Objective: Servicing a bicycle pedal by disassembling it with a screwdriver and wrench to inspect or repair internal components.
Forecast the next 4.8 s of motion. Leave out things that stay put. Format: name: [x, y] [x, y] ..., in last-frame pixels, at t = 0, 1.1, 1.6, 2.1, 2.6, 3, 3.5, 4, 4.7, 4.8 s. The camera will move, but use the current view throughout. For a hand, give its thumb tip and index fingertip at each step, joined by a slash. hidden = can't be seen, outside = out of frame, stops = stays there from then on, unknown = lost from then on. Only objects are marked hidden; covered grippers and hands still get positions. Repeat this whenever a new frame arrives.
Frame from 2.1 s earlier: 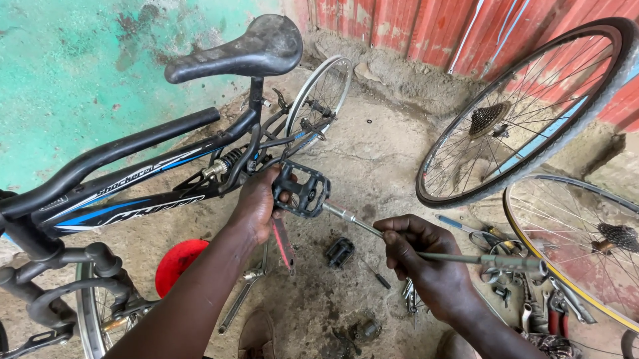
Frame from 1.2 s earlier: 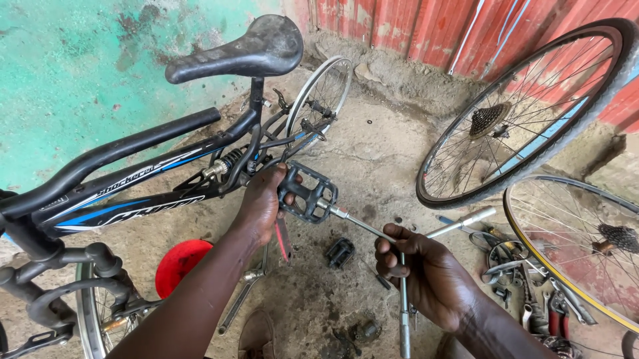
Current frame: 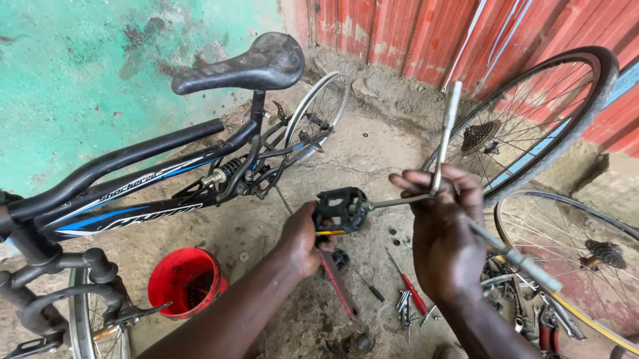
black bicycle pedal: [339, 210] [311, 198] [309, 196] [308, 186] [313, 192] [316, 195] [319, 199] [321, 211] [323, 229] [330, 253]
Y-shaped socket wrench: [435, 195] [418, 198] [421, 206] [425, 279] [407, 306] [401, 316] [399, 340] [396, 344] [391, 349] [391, 349]
flat red-handled pedal wrench: [336, 281] [305, 260] [303, 257] [302, 249] [292, 260] [290, 262] [308, 257] [319, 263] [432, 198] [449, 199]
left hand: [318, 211]/[328, 211] [280, 191]/[296, 199] [276, 189]/[294, 194] [276, 183]/[291, 189] [279, 182]/[296, 190] [283, 180]/[297, 191] [297, 183]/[308, 187] [305, 192]/[312, 202] [304, 216]/[312, 220] [310, 234]/[317, 240]
right hand: [437, 195]/[434, 172] [413, 191]/[395, 193] [421, 195]/[398, 199] [417, 271]/[407, 273] [386, 293]/[390, 298] [391, 304]/[390, 314] [381, 316]/[387, 330] [325, 269]/[321, 266] [415, 208]/[406, 209] [435, 204]/[426, 205]

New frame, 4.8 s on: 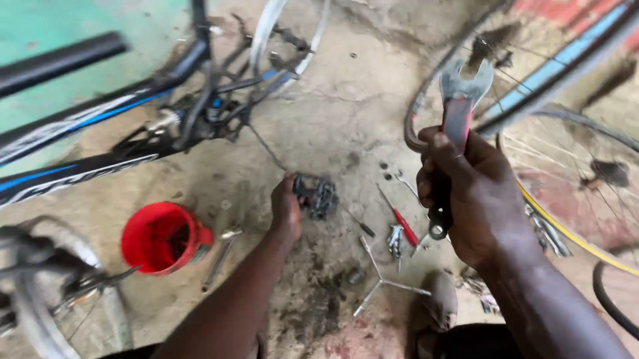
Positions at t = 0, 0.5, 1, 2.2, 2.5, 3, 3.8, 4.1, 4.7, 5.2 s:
black bicycle pedal: [313, 193] [329, 215] [321, 218] [314, 217] [315, 232] [307, 188] [268, 190] [273, 158] [275, 156] [239, 165]
flat red-handled pedal wrench: [455, 128] [492, 120] [496, 119] [486, 130] [483, 126] [448, 131] [368, 176] [373, 185] [359, 271] [359, 271]
black-handled screwdriver: [361, 225] [361, 225] [361, 225] [361, 225] [361, 225] [361, 225] [361, 225] [361, 225] [365, 227] [369, 192]
left hand: [289, 175]/[299, 180] [327, 214]/[324, 214] [324, 221]/[318, 219] [314, 213]/[309, 207] [314, 238]/[307, 230] [291, 181]/[305, 177] [236, 157]/[269, 172] [229, 131]/[259, 136] [235, 137]/[245, 137] [194, 123]/[228, 138]
right hand: [436, 136]/[423, 138] [471, 130]/[451, 132] [470, 134]/[452, 136] [459, 137]/[448, 146] [456, 137]/[447, 146] [430, 148]/[421, 160] [379, 178]/[360, 210] [380, 197]/[380, 201] [370, 232]/[371, 228] [360, 185]/[363, 187]

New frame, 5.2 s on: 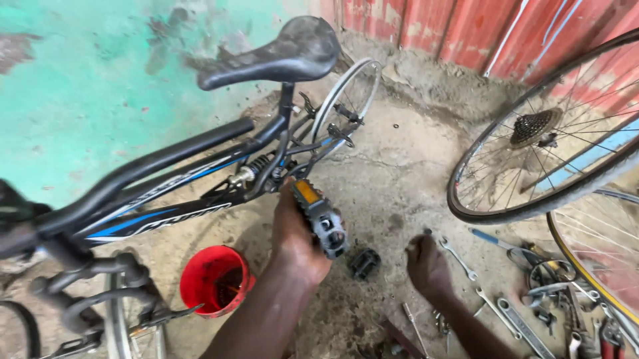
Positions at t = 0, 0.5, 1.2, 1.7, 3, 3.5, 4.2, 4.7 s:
black bicycle pedal: [319, 218] [296, 211] [318, 210] [314, 212] [325, 211] stops
black-handled screwdriver: [419, 254] [410, 295] [378, 263] [381, 260] [400, 251] [397, 259] [388, 265] [361, 262]
left hand: [288, 182]/[316, 196] [281, 190]/[292, 196] [305, 188]/[320, 197] [307, 188]/[321, 197] [312, 190]/[325, 203] [315, 193]/[329, 201] [314, 193]/[325, 200] [307, 191]/[319, 199]
right hand: [411, 246]/[412, 249] [382, 292]/[386, 275] [371, 265]/[361, 256] [375, 263]/[367, 246] [390, 242]/[386, 249] [387, 249]/[384, 252] [382, 256]/[380, 256] [367, 283]/[368, 261]

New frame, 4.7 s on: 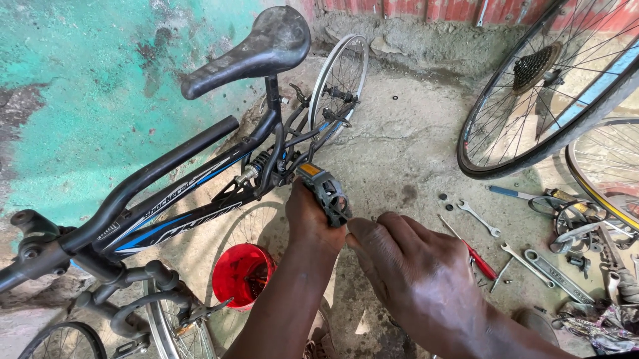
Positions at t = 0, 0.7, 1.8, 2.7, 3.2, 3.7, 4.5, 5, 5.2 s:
black bicycle pedal: [324, 194] [320, 186] [325, 187] [330, 190] [330, 190] [330, 189] [329, 190] [326, 190] [318, 183]
black-handled screwdriver: [355, 229] [373, 224] [378, 218] [382, 222] [389, 211] [381, 222] [384, 225] [386, 221] [388, 216]
left hand: [306, 177]/[317, 181] [306, 172]/[316, 174] [308, 173]/[323, 172] [308, 175]/[324, 170] [306, 175]/[323, 169] [303, 174]/[321, 166] [302, 175]/[321, 165] [299, 175]/[322, 166] [289, 174]/[313, 164]
right hand: [356, 245]/[354, 225] [364, 227]/[368, 211] [367, 221]/[365, 210] [371, 219]/[373, 215] [377, 211]/[379, 210] [375, 222]/[373, 212] [374, 225]/[369, 219] [373, 221]/[367, 218] [378, 220]/[372, 213]

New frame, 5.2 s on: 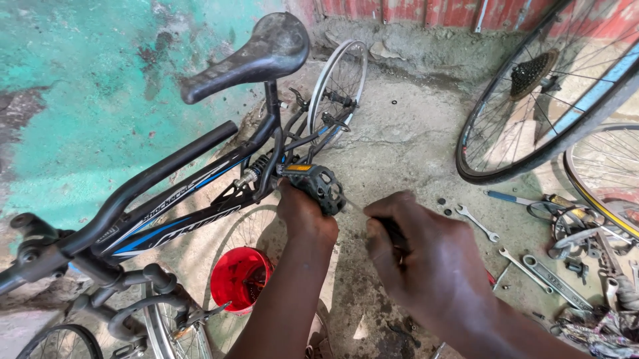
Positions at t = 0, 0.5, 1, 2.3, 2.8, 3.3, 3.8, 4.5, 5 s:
black bicycle pedal: [315, 187] [294, 187] [291, 191] [288, 196] [291, 194] [295, 195] [295, 195] [301, 186] [315, 187]
black-handled screwdriver: [381, 221] [348, 244] [327, 244] [320, 238] [316, 236] [321, 235] [323, 234] [338, 250] [398, 189]
left hand: [286, 179]/[310, 169] [283, 180]/[292, 173] [275, 180]/[287, 172] [264, 187]/[283, 175] [268, 183]/[287, 178] [274, 182]/[291, 176] [274, 188]/[292, 175] [289, 175]/[302, 172] [293, 173]/[305, 177]
right hand: [372, 225]/[366, 219] [342, 252]/[339, 257] [320, 252]/[323, 258] [321, 239]/[304, 261] [316, 243]/[300, 264] [324, 236]/[302, 260] [323, 238]/[306, 259] [333, 263]/[323, 240] [402, 192]/[398, 178]

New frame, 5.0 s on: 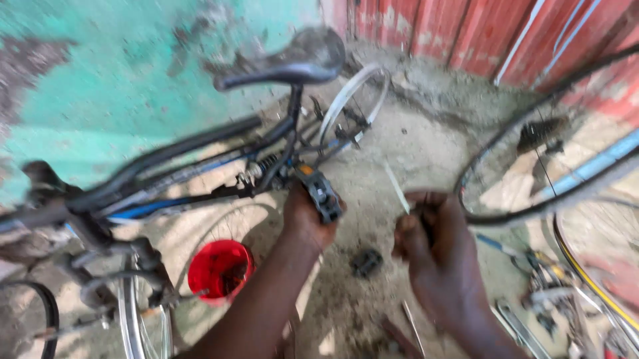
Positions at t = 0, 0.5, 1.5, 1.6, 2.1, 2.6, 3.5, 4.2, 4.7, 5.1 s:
black bicycle pedal: [319, 192] [318, 243] [346, 244] [353, 221] [319, 209] [330, 197] [341, 195] [391, 178] [395, 189] [382, 194]
black-handled screwdriver: [407, 211] [519, 196] [467, 198] [441, 206] [412, 221] [391, 234] [459, 227] [438, 178] [455, 184] [448, 188]
left hand: [301, 175]/[313, 181] [301, 244]/[302, 245] [327, 244]/[331, 239] [333, 216]/[346, 208] [313, 191]/[325, 190] [317, 182]/[333, 180] [345, 186]/[352, 186] [384, 168]/[397, 157] [377, 182]/[394, 161] [363, 163]/[393, 154]
right hand: [411, 215]/[409, 201] [523, 199]/[515, 197] [467, 212]/[460, 207] [447, 215]/[438, 214] [403, 228]/[404, 222] [375, 240]/[382, 227] [462, 214]/[450, 222] [397, 191]/[407, 166] [414, 206]/[419, 169] [401, 208]/[412, 176]

